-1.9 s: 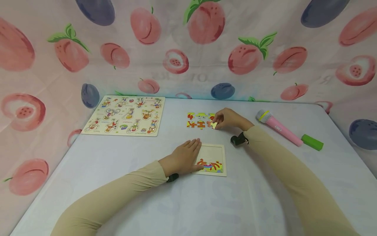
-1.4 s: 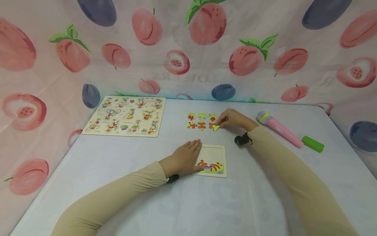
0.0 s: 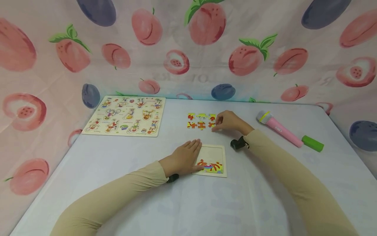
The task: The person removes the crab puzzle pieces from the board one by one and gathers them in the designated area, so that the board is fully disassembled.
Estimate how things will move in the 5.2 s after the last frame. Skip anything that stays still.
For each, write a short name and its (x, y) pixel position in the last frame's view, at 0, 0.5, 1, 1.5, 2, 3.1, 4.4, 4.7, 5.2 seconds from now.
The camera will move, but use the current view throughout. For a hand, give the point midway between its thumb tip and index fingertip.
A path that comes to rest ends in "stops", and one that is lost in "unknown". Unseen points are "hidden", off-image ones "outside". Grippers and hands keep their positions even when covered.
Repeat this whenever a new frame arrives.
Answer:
corner jigsaw piece with crab legs: (201, 164) (201, 164) (201, 164) (201, 164) (201, 164) (199, 167) (194, 130) (193, 133) (192, 133)
right hand: (216, 128) (217, 128) (216, 126) (219, 131) (211, 162) (204, 168) (199, 133) (196, 135) (195, 135)

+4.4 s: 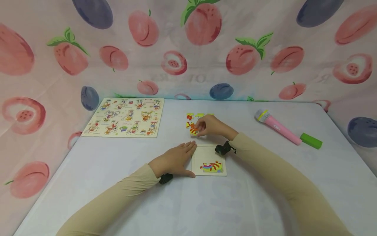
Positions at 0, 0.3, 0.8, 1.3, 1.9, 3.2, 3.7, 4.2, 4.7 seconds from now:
right hand: (198, 133) (195, 135) (194, 135) (194, 134) (201, 133) (210, 167) (211, 167) (211, 168) (212, 159)

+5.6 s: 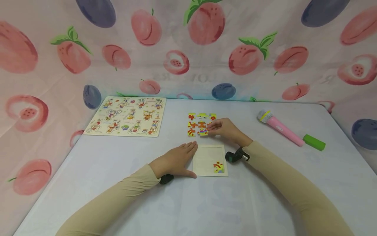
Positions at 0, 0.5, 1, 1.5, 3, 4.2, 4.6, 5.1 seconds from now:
corner jigsaw piece with crab legs: (219, 168) (219, 168) (219, 168) (219, 168) (219, 167) (220, 136) (215, 134) (215, 133)
right hand: (208, 131) (208, 131) (208, 132) (213, 135) (221, 167) (222, 133) (217, 130) (217, 133)

